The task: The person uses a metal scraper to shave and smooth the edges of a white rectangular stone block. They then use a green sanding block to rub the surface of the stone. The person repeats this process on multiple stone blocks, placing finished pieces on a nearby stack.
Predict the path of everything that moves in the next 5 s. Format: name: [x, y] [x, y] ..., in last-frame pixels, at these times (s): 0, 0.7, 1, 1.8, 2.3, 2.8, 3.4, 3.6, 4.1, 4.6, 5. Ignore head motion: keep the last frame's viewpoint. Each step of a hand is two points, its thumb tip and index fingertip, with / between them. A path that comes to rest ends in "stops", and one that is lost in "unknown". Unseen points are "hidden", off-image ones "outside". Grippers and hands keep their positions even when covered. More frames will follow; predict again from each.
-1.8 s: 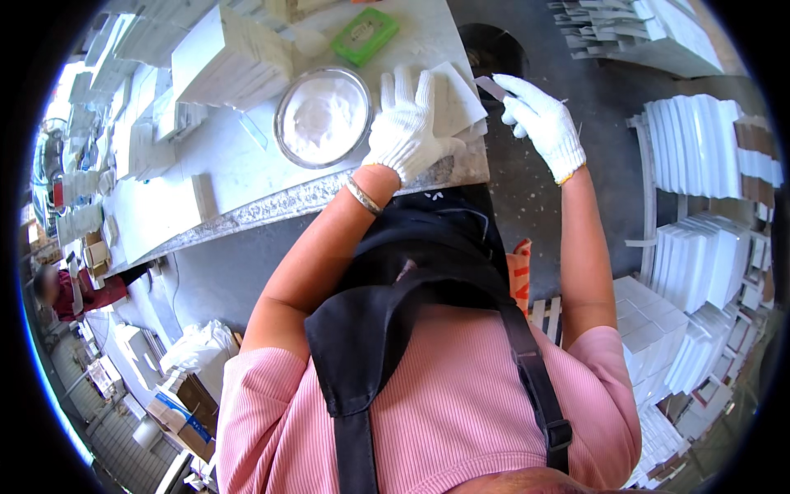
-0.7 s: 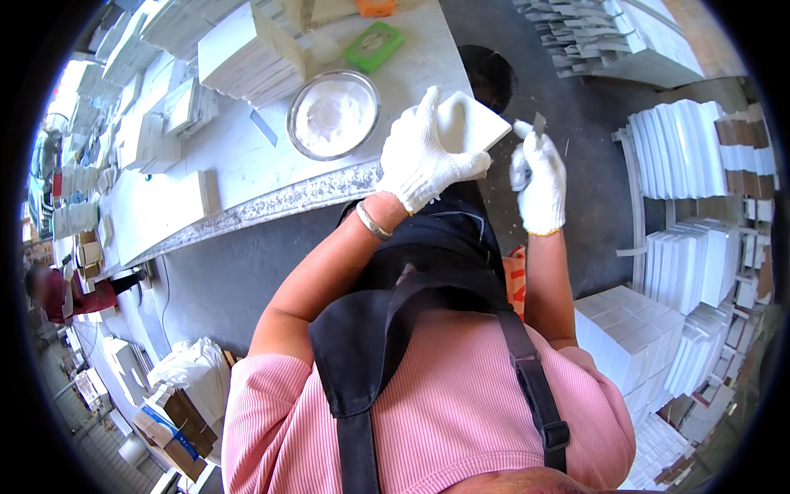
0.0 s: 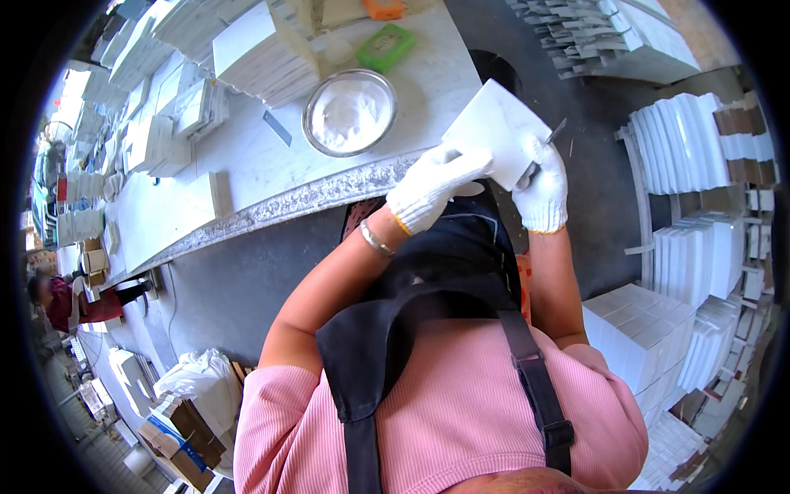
white square stone tile: [496, 133] [341, 155] [315, 168] [308, 144] [399, 120] [457, 112] stops
metal scraper: [547, 146] [421, 105] [365, 112] [371, 109] [500, 107] [493, 109] [487, 116] [487, 114] [485, 112] [493, 119] [480, 112]
left hand: [481, 157]/[484, 142] [337, 173]/[345, 162] [312, 184]/[318, 174] [318, 158]/[320, 149] [396, 132]/[399, 124] [454, 118]/[453, 119] [451, 119]/[447, 119] [454, 119]/[448, 119] [461, 148]/[436, 97] unknown
right hand: [534, 137]/[518, 124] [438, 111]/[434, 100] [364, 110]/[372, 105] [389, 111]/[381, 96] [510, 119]/[507, 100] [507, 115]/[498, 100] [502, 122]/[491, 106] [502, 124]/[491, 107] [501, 125]/[491, 103] [507, 134]/[496, 111] [500, 122]/[483, 102]

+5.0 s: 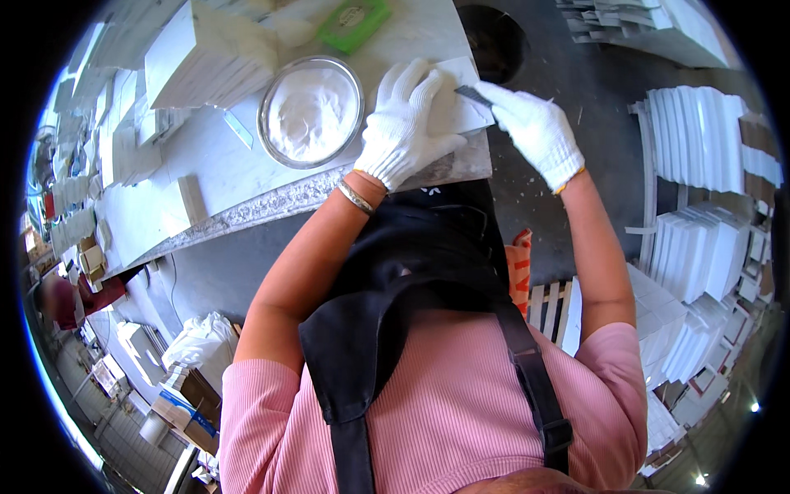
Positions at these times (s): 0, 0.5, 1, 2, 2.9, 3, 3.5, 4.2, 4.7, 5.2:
white square stone tile: [451, 99] [451, 99] [452, 99] [457, 96] [454, 114] [452, 116] [456, 114] [457, 118] [456, 132] [415, 179]
metal scraper: [476, 96] [479, 128] [477, 108] [529, 130] [509, 140] [536, 117] [471, 119] [530, 120] [491, 170] [418, 189]
left hand: [453, 136]/[444, 76] [455, 136]/[440, 75] [455, 134]/[442, 75] [464, 123]/[455, 51] [456, 125]/[428, 87] [448, 123]/[427, 91] [449, 123]/[431, 98] [449, 132]/[437, 108] [449, 174]/[454, 169] [386, 196]/[393, 157]
right hand: [500, 111]/[481, 85] [503, 131]/[481, 111] [500, 118]/[482, 94] [532, 151]/[534, 119] [528, 140]/[519, 125] [550, 130]/[539, 114] [511, 119]/[492, 100] [533, 150]/[545, 105] [496, 170]/[473, 149] [446, 185]/[435, 172]

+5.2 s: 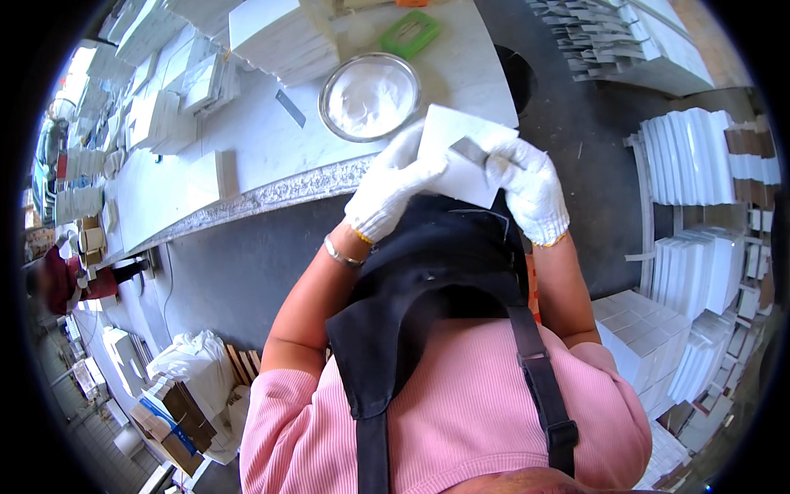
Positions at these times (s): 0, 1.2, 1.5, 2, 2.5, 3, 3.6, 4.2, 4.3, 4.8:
white square stone tile: [464, 154] [387, 179] [416, 181] [493, 121] [491, 108] [495, 115] stops
metal scraper: [473, 153] [410, 99] stops
green sanding block: [410, 35] [410, 35] [409, 39] [543, 72] [540, 107] [532, 97] [526, 117] [530, 99] [533, 104] [524, 128]
left hand: [443, 162]/[444, 138] [370, 187]/[378, 171] [401, 186]/[412, 172] [490, 127]/[484, 114] [490, 152]/[479, 113] [502, 152]/[497, 87] stops
right hand: [490, 160]/[479, 153] [432, 74]/[433, 59] [439, 39]/[405, 15] [543, 65]/[543, 50] [552, 97]/[539, 92] [536, 85]/[535, 80] [523, 108]/[541, 88] [530, 87]/[534, 81] [534, 93]/[537, 87] [516, 123]/[540, 97]

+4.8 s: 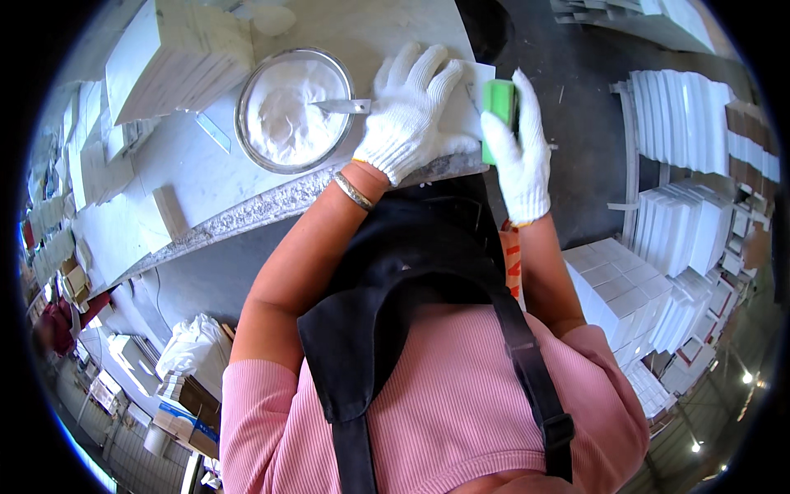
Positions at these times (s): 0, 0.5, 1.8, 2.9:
green sanding block: [497, 120] [495, 124] [496, 83] [522, 80]
right hand: [487, 112]/[521, 74] [486, 118]/[516, 84] [486, 78]/[517, 46] [528, 69]/[523, 53]

